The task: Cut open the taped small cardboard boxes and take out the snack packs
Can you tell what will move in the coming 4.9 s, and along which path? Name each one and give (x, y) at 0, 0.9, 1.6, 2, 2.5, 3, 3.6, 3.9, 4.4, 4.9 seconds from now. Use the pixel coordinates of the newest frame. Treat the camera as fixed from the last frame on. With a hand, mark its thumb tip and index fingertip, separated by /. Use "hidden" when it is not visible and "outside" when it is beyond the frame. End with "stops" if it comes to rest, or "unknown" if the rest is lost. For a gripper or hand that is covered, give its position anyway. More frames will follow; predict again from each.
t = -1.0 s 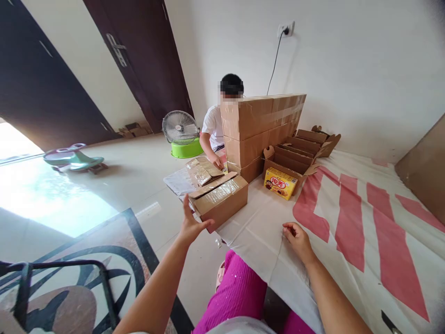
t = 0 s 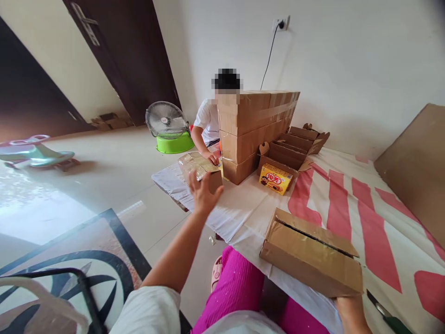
small taped cardboard box: (313, 254) (303, 251) (304, 247) (309, 247) (291, 244) (308, 248) (317, 253) (311, 250) (312, 257) (316, 261)
small taped cardboard box: (200, 173) (217, 192) stops
green-handled utility knife: (391, 318) (391, 318) (404, 313) (356, 237) (353, 243) (400, 276) (410, 327) stops
left hand: (223, 186)/(210, 173) (200, 206)/(195, 199) (277, 248)/(279, 231) (277, 250)/(278, 232) (276, 249)/(276, 232) (278, 249)/(276, 229) (272, 246)/(271, 230) (272, 246)/(276, 232) (264, 244)/(268, 234) (270, 238)/(271, 222)
right hand: (335, 265)/(335, 256) (344, 267)/(341, 261) (393, 303)/(385, 299) (349, 236)/(345, 234) (308, 235)/(304, 236) (378, 267)/(381, 275) (373, 278)/(370, 269) (363, 295)/(350, 280) (328, 289)/(329, 273) (331, 295)/(336, 289)

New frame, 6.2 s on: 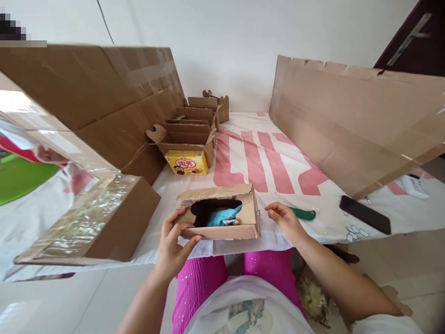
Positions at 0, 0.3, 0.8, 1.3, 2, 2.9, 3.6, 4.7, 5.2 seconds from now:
small taped cardboard box: (218, 213) (220, 214) (227, 216) (224, 218) (224, 218) (231, 223) (232, 223) (240, 230) (242, 231)
left hand: (198, 232)/(192, 228) (201, 232)/(195, 228) (208, 233)/(202, 228) (208, 235)/(203, 230) (210, 235)/(204, 231) (206, 241)/(203, 238) (207, 239)/(205, 235) (213, 234)/(211, 231) (216, 234)/(213, 232)
right hand: (266, 211)/(265, 210) (264, 213)/(267, 216) (316, 214)/(313, 214) (271, 225)/(274, 226) (375, 228)/(376, 231) (245, 195)/(249, 197) (247, 199)/(248, 206) (268, 231)/(269, 234) (275, 241)/(283, 243)

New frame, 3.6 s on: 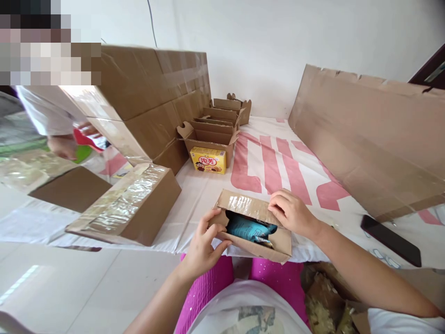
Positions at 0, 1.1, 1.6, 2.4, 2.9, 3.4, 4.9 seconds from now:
small taped cardboard box: (253, 225) (262, 234) (263, 236) (270, 243) (271, 242) (266, 224) (273, 219)
blue and white snack bag: (250, 230) (250, 230) (250, 230) (250, 230) (250, 230) (250, 230) (267, 228)
left hand: (227, 237)/(226, 233) (233, 234)/(231, 230) (236, 234)/(234, 231) (240, 238)/(239, 235) (241, 238)/(239, 235) (245, 240)/(241, 230) (235, 236)/(247, 228)
right hand: (271, 204)/(271, 211) (293, 240)/(293, 243) (301, 251)/(308, 255) (303, 260)/(316, 266) (314, 248)/(335, 256) (327, 231)/(323, 226) (286, 234)/(270, 229)

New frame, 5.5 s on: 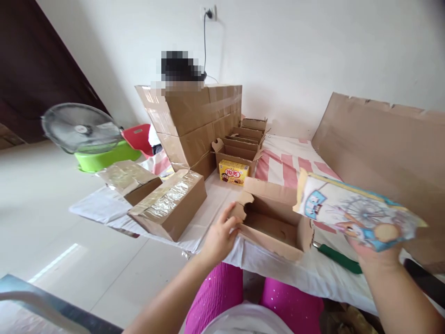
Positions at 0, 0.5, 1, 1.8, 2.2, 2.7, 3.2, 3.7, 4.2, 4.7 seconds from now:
small taped cardboard box: (275, 221) (228, 182) (228, 182) (228, 182) (228, 182) (228, 182) (233, 175) (241, 164) (244, 156) (242, 157)
blue and white snack bag: (356, 212) (300, 241) (286, 240) (294, 206) (236, 210) (225, 206) (233, 196) (239, 183) (241, 173) (238, 171)
left hand: (236, 227)/(242, 225) (262, 243)/(257, 213) (272, 267)/(269, 229) (273, 214)/(281, 201) (217, 222)/(222, 211) (223, 217)/(218, 203) (228, 201)/(225, 189) (235, 185)/(233, 175) (237, 175)/(234, 166) (236, 178)/(227, 164)
right hand: (385, 205)/(343, 189) (316, 232)/(306, 233) (303, 244)/(301, 252) (301, 210)/(302, 209) (256, 226)/(252, 213) (256, 226)/(252, 226) (256, 227)/(253, 227) (256, 227)/(253, 228) (256, 225)/(254, 226) (257, 223)/(256, 226)

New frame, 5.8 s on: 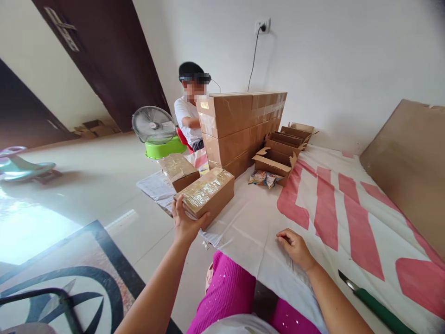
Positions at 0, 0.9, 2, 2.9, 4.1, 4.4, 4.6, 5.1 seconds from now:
small taped cardboard box: (206, 196) (297, 251) (297, 251) (294, 247) (285, 245) (295, 247) stops
small taped cardboard box: (179, 172) (179, 172) (193, 174) (199, 196) stops
green-handled utility knife: (372, 304) (372, 304) (384, 313) (370, 292) (345, 258) (384, 275) (403, 289) (388, 280)
left hand: (207, 213)/(180, 194) (242, 237)/(242, 203) (206, 192)/(185, 174) (266, 256)/(271, 239) (266, 256)/(269, 244) (266, 255)/(269, 244) (266, 255)/(270, 243) (268, 248)/(261, 222)
right hand: (279, 236)/(277, 237) (351, 276)/(356, 272) (353, 287)/(357, 282) (362, 284)/(358, 276) (311, 246)/(303, 250) (343, 261)/(333, 263) (346, 265)/(347, 273) (334, 256)/(335, 263)

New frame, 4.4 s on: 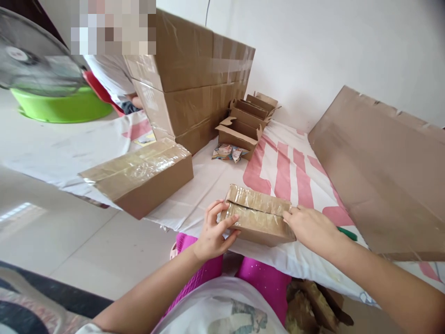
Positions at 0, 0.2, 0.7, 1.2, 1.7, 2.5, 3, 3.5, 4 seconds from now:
small taped cardboard box: (259, 215) (259, 215) (258, 215) (261, 214) (277, 214) (280, 219) (279, 217) (284, 223) (280, 234)
green-handled utility knife: (334, 229) (345, 236) (338, 233) (331, 230) (352, 236) (323, 243) (303, 247) (303, 247) hidden
left hand: (234, 228)/(237, 219) (234, 229)/(238, 218) (237, 223)/(229, 199) (231, 214)/(226, 202) (262, 208)/(266, 197) (257, 225)/(252, 212) (251, 231)/(248, 223) (246, 230)/(244, 223) (259, 241)/(264, 239)
right hand: (298, 220)/(290, 223) (299, 223)/(299, 228) (293, 219)/(292, 224) (287, 213)/(283, 217) (295, 218)/(295, 221) (301, 230)/(301, 226) (307, 227)/(303, 215) (306, 239)/(310, 231) (306, 252)/(296, 240)

